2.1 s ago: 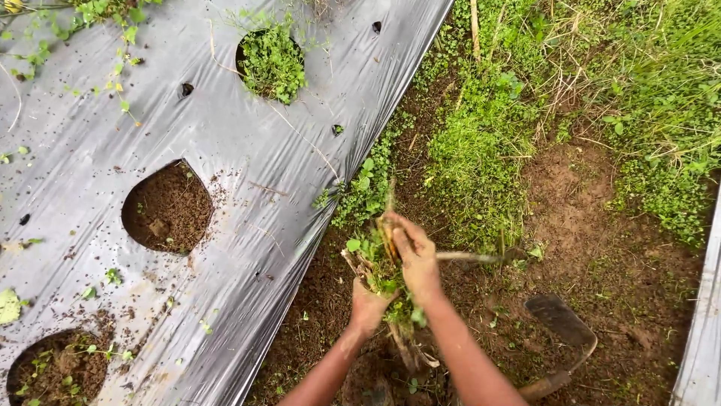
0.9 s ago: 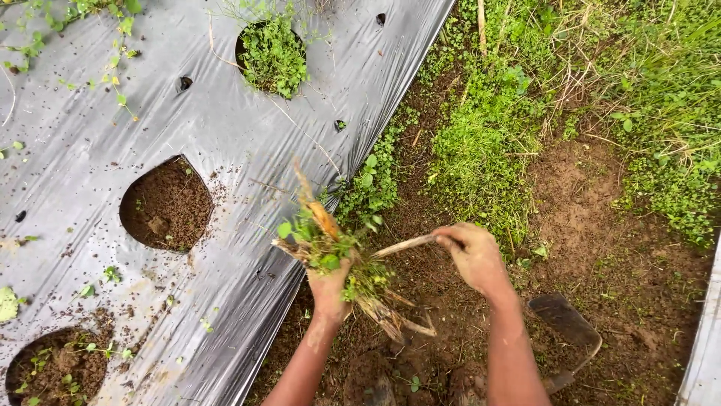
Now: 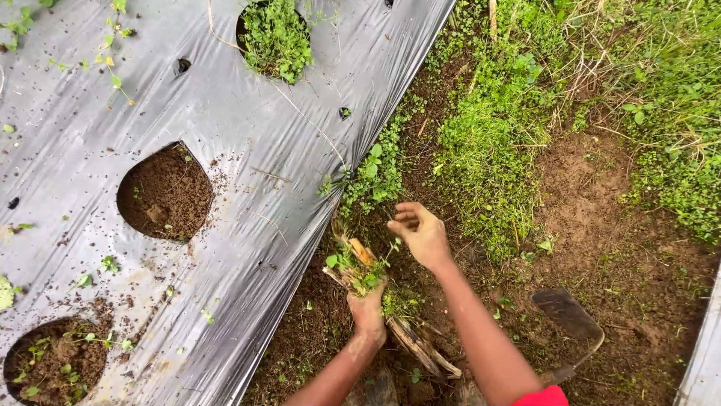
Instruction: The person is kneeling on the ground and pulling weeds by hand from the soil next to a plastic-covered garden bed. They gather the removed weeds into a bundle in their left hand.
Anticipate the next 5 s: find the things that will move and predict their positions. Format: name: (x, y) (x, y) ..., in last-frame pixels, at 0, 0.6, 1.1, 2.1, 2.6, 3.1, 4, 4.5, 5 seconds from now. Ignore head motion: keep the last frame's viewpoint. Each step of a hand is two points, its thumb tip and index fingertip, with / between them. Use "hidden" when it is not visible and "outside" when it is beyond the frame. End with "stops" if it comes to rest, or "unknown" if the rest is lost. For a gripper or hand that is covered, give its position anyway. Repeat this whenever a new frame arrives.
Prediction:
left hand: (388, 284)/(347, 294) (386, 289)/(348, 291) (387, 291)/(348, 293) (383, 292)/(349, 292) (387, 295)/(348, 293) (350, 292)/(368, 294) (386, 275)/(345, 288) (388, 281)/(348, 285) (385, 281)/(348, 285)
right hand: (391, 227)/(395, 212) (387, 199)/(385, 200) (342, 215)/(350, 190) (393, 210)/(398, 205) (345, 221)/(344, 201) (421, 234)/(411, 235) (379, 210)/(392, 191) (391, 240)/(392, 240) (393, 194)/(393, 187)

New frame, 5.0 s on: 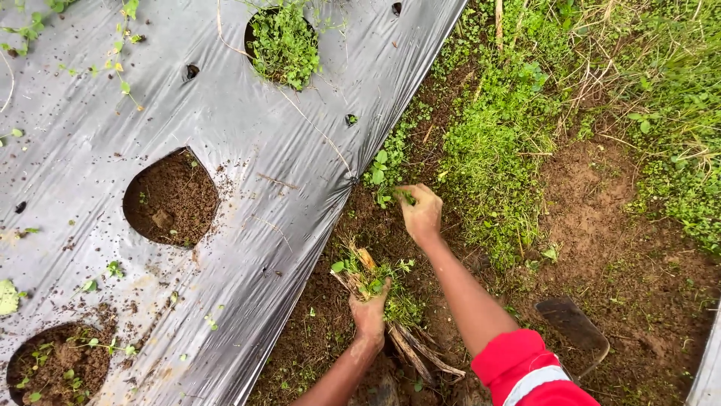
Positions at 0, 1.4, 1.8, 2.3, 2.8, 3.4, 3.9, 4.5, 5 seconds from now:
broad-leaved green weed clump: (380, 169) (380, 169) (380, 169) (380, 169) (380, 169) (380, 169) (381, 169) (400, 177) (408, 181)
left hand: (387, 286)/(349, 290) (384, 292)/(352, 291) (391, 286)/(348, 293) (382, 295)/(352, 294) (390, 285)/(346, 294) (385, 281)/(347, 289) (386, 287)/(350, 292) (362, 290)/(357, 296) (369, 291)/(354, 294)
right hand: (395, 199)/(395, 192) (399, 212)/(401, 205) (372, 200)/(381, 203) (406, 241)/(409, 243) (425, 237)/(428, 238) (396, 308)/(387, 263) (373, 188)/(385, 166) (401, 188)/(399, 190) (395, 189)/(398, 184)

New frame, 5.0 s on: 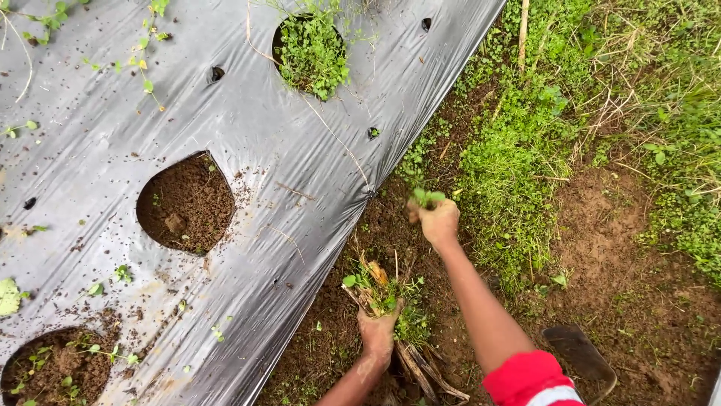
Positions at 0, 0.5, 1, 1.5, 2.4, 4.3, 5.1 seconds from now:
broad-leaved green weed clump: (426, 198) (425, 179) (437, 174) (420, 196) (427, 159) (425, 233) (414, 292)
left hand: (375, 306)/(359, 306) (364, 307)/(362, 317) (373, 313)/(357, 312) (378, 315)/(357, 311) (378, 316)/(356, 312) (390, 308)/(357, 303) (396, 302)/(363, 311)
right hand: (413, 206)/(415, 201) (419, 181)/(419, 181) (418, 185)/(425, 172) (415, 210)/(411, 208) (410, 162)/(418, 151) (423, 239)/(419, 240) (416, 301)/(409, 276)

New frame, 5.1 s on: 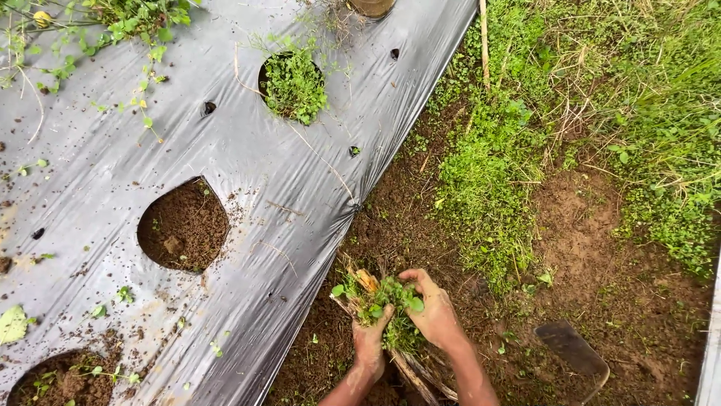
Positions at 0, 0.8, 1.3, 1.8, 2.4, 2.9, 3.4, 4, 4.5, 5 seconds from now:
bundle of weeds and dry stalks: (376, 304) (386, 310) (402, 319) (434, 289) (432, 262) (489, 238) (471, 237) (452, 266) (442, 269) (441, 272)
left hand: (390, 312)/(360, 325) (390, 326)/(361, 315) (413, 329)/(380, 316) (447, 293)/(408, 285) (455, 276)/(406, 259) (508, 255)/(486, 241) (490, 249)/(449, 232) (469, 270)/(422, 261) (458, 277)/(414, 267) (461, 277)/(417, 266)
right hand: (406, 306)/(398, 282) (356, 152)/(356, 144) (438, 251)/(431, 248) (501, 303)/(515, 299) (527, 310)/(545, 317) (486, 315)/(492, 313) (501, 289)/(519, 284) (527, 273)/(527, 271) (551, 276)/(556, 275) (527, 276)/(532, 277)

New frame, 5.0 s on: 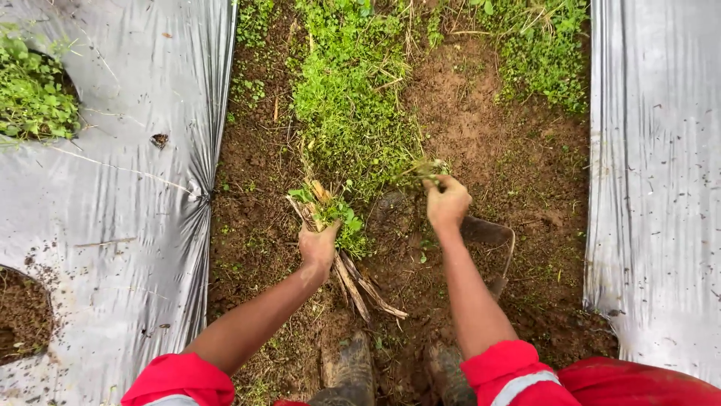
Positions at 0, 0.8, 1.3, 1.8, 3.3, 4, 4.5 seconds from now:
right hand: (421, 184)/(427, 182) (440, 189)/(448, 180) (428, 175)/(431, 167) (391, 216)/(384, 212) (414, 162)/(415, 150) (405, 176)/(407, 170) (422, 172)/(429, 165)

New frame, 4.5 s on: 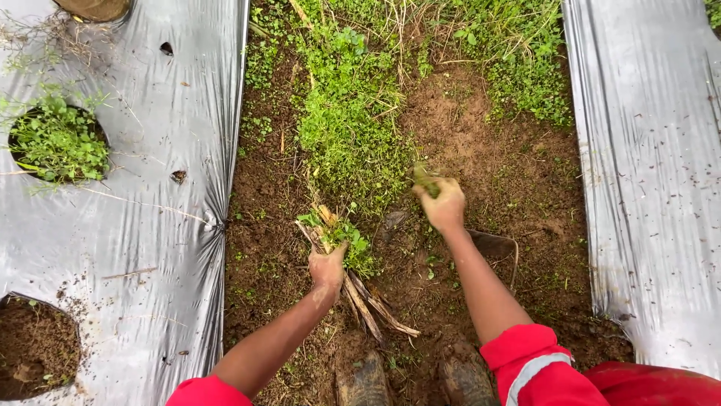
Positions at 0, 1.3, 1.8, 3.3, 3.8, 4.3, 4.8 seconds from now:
right hand: (422, 193)/(428, 186) (433, 230)/(438, 220) (410, 207)/(408, 200) (365, 224)/(377, 202) (402, 192)/(403, 192) (386, 204)/(386, 199) (379, 226)/(372, 223)

